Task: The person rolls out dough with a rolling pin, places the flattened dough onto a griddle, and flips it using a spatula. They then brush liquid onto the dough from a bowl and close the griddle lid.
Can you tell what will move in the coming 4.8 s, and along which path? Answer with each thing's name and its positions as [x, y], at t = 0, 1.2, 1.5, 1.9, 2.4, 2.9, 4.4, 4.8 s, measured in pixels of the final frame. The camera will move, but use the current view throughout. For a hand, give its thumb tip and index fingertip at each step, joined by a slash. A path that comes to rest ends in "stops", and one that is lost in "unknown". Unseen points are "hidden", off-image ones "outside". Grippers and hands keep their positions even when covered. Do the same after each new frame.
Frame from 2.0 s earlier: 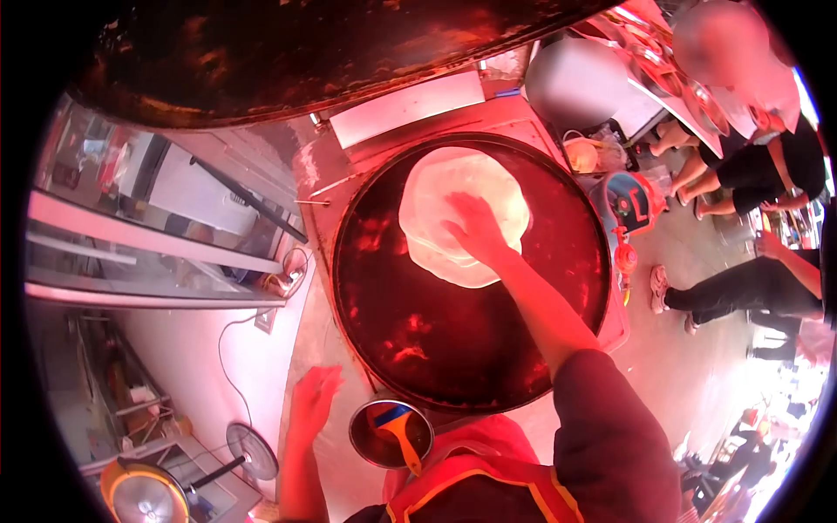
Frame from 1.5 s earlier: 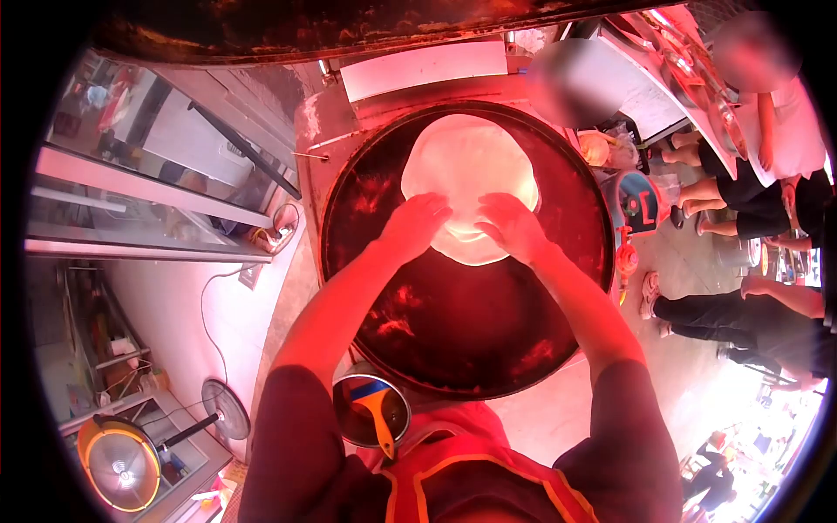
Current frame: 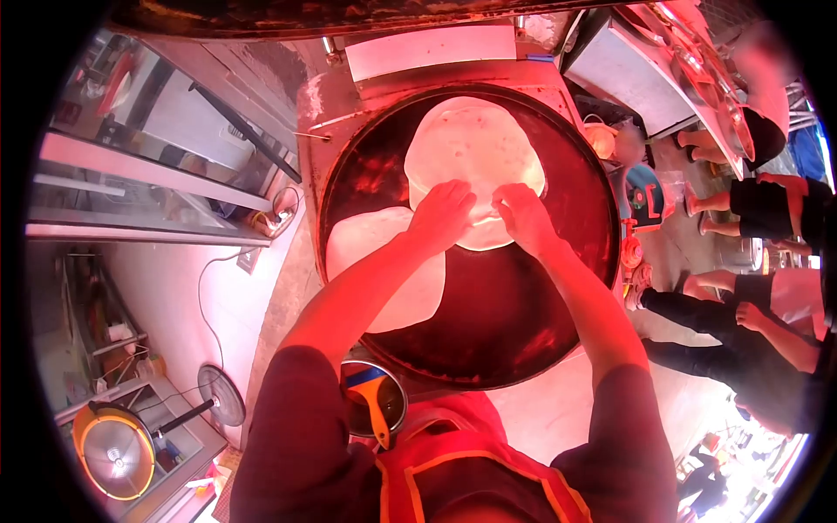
flat dough round: [473, 160] [495, 312] stops
flat dough round: hidden [470, 153] [468, 152] [364, 200] [317, 222] [421, 171] [565, 213] [565, 213]
flat dough round: hidden [474, 218] [474, 218] [474, 218] [453, 151] [482, 157] [450, 158] [454, 154]
left hand: [468, 222]/[471, 204] [482, 299]/[488, 288] [457, 250]/[463, 239] [415, 175]/[420, 158] [354, 194]/[354, 187] [469, 137]/[466, 131] [413, 229]/[397, 192] [436, 184]/[413, 148]
right hand: [496, 215]/[494, 202] [532, 183]/[535, 179] [519, 147]/[529, 149] [437, 216]/[438, 182] [433, 155]/[444, 122] [543, 209]/[547, 187] [435, 169]/[451, 135] [468, 159]/[486, 128]

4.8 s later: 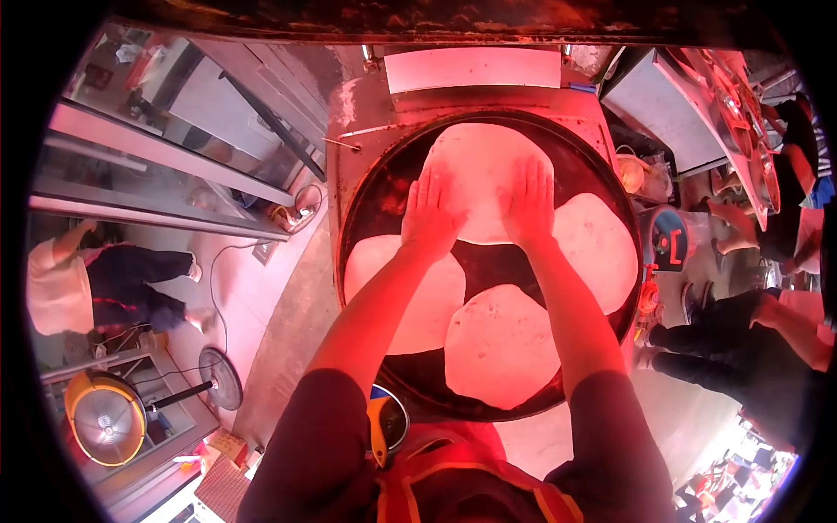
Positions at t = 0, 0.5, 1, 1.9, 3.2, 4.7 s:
flat dough round: [595, 252] [595, 252] [595, 252] [595, 252] [584, 266] [591, 259]
left hand: [464, 213]/[445, 174] [410, 314]/[387, 273] [416, 312]/[403, 273] [484, 387]/[503, 345] [551, 274]/[558, 235] [563, 280]/[576, 242]
right hand: [501, 191]/[523, 161] [417, 299]/[407, 263] [459, 303]/[453, 264] [518, 349]/[537, 320] [583, 266]/[607, 244] unknown

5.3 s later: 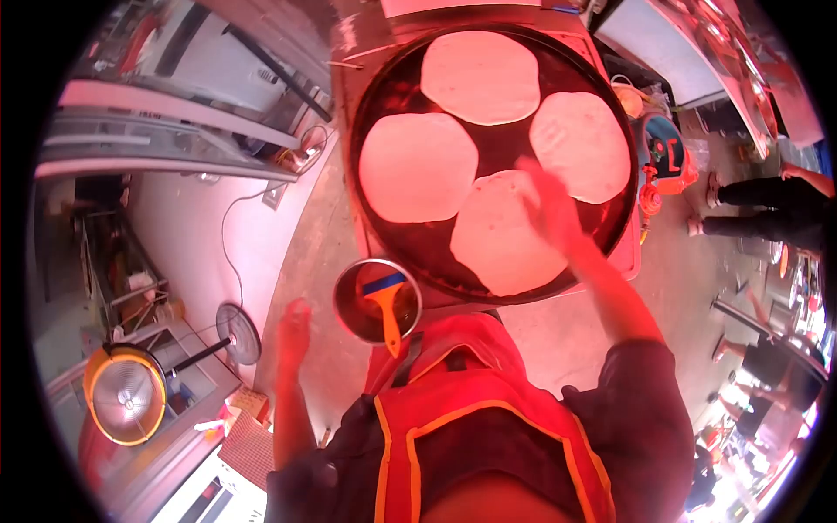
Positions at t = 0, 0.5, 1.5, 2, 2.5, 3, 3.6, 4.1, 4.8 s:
metal oil bowl: [378, 301] [379, 299] [298, 278] [297, 274] [305, 216] [384, 127] [338, 145] [337, 147] [369, 153]
orange and blue basting brush: [386, 303] [369, 300] [496, 116] [446, 193] [512, 110] [450, 91] [430, 60] [526, 59] [540, 87]
left hand: [305, 306]/[299, 296] [346, 314]/[348, 314] [277, 305]/[284, 307] [277, 305]/[284, 308] [271, 246]/[279, 245] [335, 147]/[333, 160] [295, 173]/[294, 188] [294, 175]/[296, 188] [323, 173]/[321, 182]
right hand: [522, 200]/[522, 169] [367, 315]/[357, 305] [479, 116]/[477, 112] [446, 182]/[447, 187] [509, 98]/[511, 104] [467, 79]/[462, 80] [431, 50]/[431, 49] [515, 49]/[519, 53] [559, 78]/[551, 77]

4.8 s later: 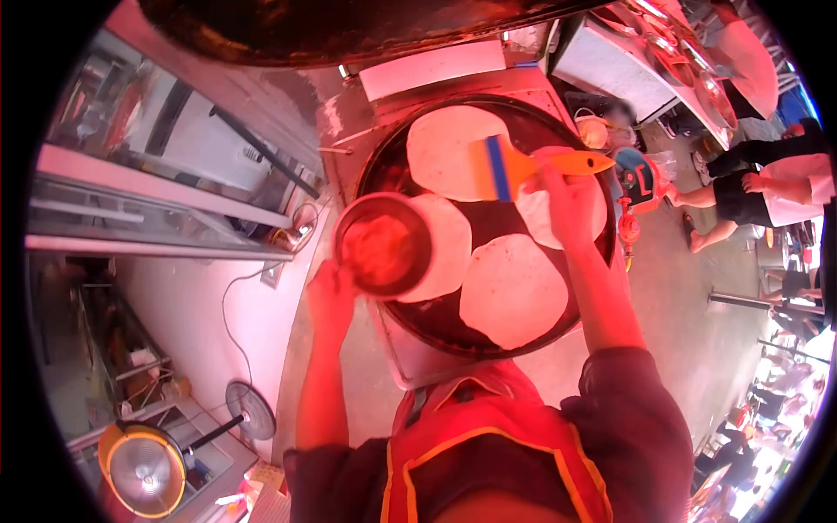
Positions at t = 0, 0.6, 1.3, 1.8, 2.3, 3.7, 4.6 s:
metal oil bowl: [382, 246] [426, 230] [427, 233] [462, 268] [389, 291] [441, 328] [582, 410]
orange and blue basting brush: [523, 167] [581, 210] [618, 221] [486, 265] [583, 267] [590, 340] [596, 417]
left hand: [343, 268]/[342, 275] [388, 245]/[380, 255] [389, 248]/[383, 259] [425, 274]/[408, 283] [350, 306]/[345, 311] [400, 338]/[390, 333] [563, 407]/[554, 403]
right hand: [540, 163]/[533, 162] [600, 197]/[594, 197] [615, 215]/[613, 217] [492, 267]/[496, 265] [582, 262]/[578, 264] [604, 342]/[600, 334] [628, 451]/[632, 446]

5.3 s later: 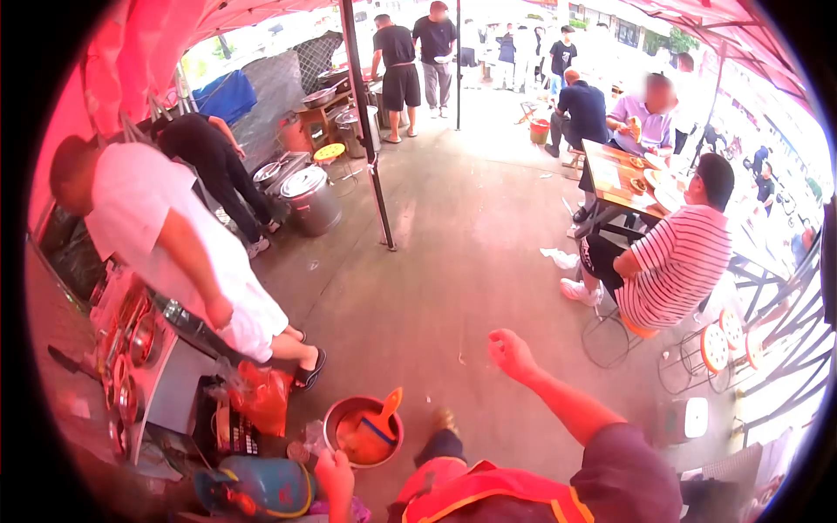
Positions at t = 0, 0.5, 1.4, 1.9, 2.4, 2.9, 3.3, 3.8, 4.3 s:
metal oil bowl: [362, 431] [439, 184] [467, 92] [473, 73] [483, 62] [491, 58] [508, 57] [521, 58] [518, 56]
orange and blue basting brush: [382, 421] [453, 182] [474, 93] [478, 74] [487, 62] [494, 58] [511, 58] [524, 59] [521, 57]
left hand: [338, 454]/[336, 462] [418, 186]/[414, 192] [457, 90]/[455, 92] [465, 72]/[464, 74] [477, 61]/[476, 63] [486, 57]/[485, 58] [503, 56]/[502, 57] [516, 57]/[515, 58] [513, 55]/[512, 56]
right hand: [496, 347]/[496, 339] [592, 316]/[596, 320] [554, 159]/[556, 163] [496, 83]/[496, 83] [530, 100]/[532, 103] [507, 60]/[508, 60] [524, 63]/[525, 64] [539, 70]/[542, 70] [542, 75]/[544, 76]

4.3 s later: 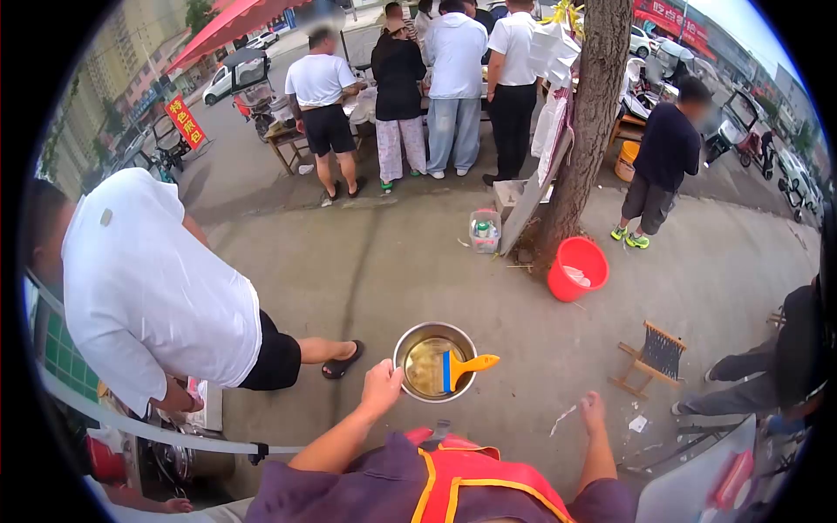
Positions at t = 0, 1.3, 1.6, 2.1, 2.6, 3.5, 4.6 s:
metal oil bowl: [435, 362] [337, 178] [337, 165] [334, 158] [347, 152] [352, 163] [329, 214]
orange and blue basting brush: [459, 369] [343, 174] [341, 162] [334, 155] [342, 151] [348, 162] [322, 212]
left hand: [400, 370]/[395, 381] [333, 186]/[335, 186] [334, 170]/[335, 170] [334, 160]/[334, 161] [350, 149]/[350, 153] [358, 163]/[358, 164] [341, 210]/[347, 208]
right hand: [579, 406]/[587, 398] [440, 134]/[442, 135] [403, 111]/[403, 112] [419, 89]/[420, 87] [421, 90]/[423, 88] [420, 91]/[422, 90] [312, 190]/[309, 193]

